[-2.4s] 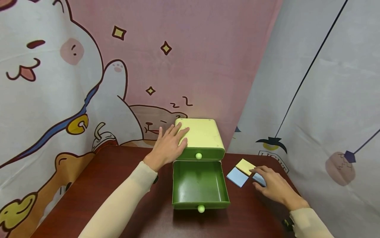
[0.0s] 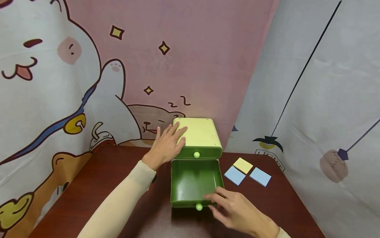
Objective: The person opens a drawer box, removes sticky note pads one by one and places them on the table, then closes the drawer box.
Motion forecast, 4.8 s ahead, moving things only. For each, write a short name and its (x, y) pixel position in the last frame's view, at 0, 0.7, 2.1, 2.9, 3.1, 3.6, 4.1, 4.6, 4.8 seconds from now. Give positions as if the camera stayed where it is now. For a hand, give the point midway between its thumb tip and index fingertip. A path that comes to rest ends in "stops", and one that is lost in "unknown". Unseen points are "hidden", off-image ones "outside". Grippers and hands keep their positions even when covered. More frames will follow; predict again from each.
right hand: (211, 204) (206, 212) (203, 213) (204, 212) (204, 211) (203, 208) (203, 203) stops

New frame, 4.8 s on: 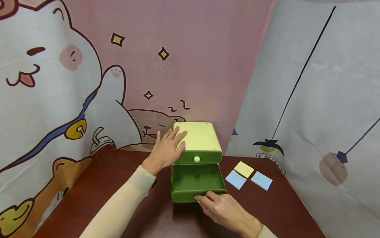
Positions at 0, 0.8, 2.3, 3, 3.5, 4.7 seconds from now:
green plastic drawer with round knob: (198, 184) (198, 183) (197, 181) (197, 179) (197, 178) (196, 175)
right hand: (202, 204) (203, 201) (200, 193) (201, 190) (200, 187) (200, 183)

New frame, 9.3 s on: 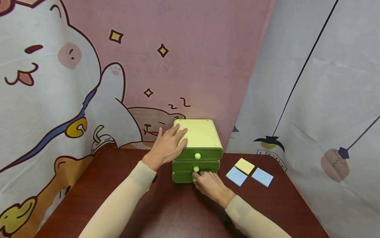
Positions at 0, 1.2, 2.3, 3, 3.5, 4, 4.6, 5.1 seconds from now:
green plastic drawer with round knob: (195, 178) (195, 179) (196, 181) (195, 182) (196, 184) (196, 185) (196, 187) (197, 189)
pink sticky note pad: hidden hidden hidden (187, 177) (187, 179) (188, 181) (188, 184) (189, 187)
right hand: (201, 182) (200, 183) (200, 186) (201, 192) (201, 195) (201, 198) (202, 201) (202, 204)

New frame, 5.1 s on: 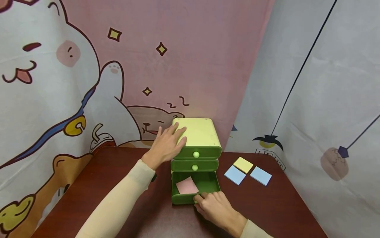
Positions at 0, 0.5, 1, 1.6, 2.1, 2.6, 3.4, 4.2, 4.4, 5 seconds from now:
pink sticky note pad: (187, 186) (187, 186) (187, 190) (187, 193) stops
right hand: (201, 203) (201, 204) (201, 207) (202, 212) (202, 215) (202, 216) (200, 211) (198, 193) (196, 191) (191, 192)

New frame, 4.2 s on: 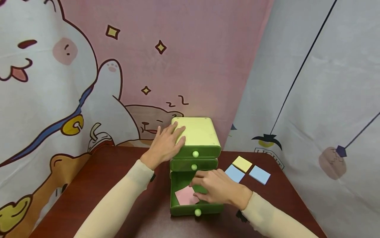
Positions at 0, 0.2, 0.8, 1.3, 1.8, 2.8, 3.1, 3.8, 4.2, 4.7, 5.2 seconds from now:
pink sticky note pad: (187, 196) (187, 196) (187, 196) (187, 196) (186, 197) (187, 198) (187, 198) (188, 198) (188, 196) (189, 192) (191, 189)
right hand: (197, 192) (195, 191) (191, 192) (188, 197) (188, 202) (188, 202) (190, 201) (192, 200) (191, 201) (191, 197) (193, 195)

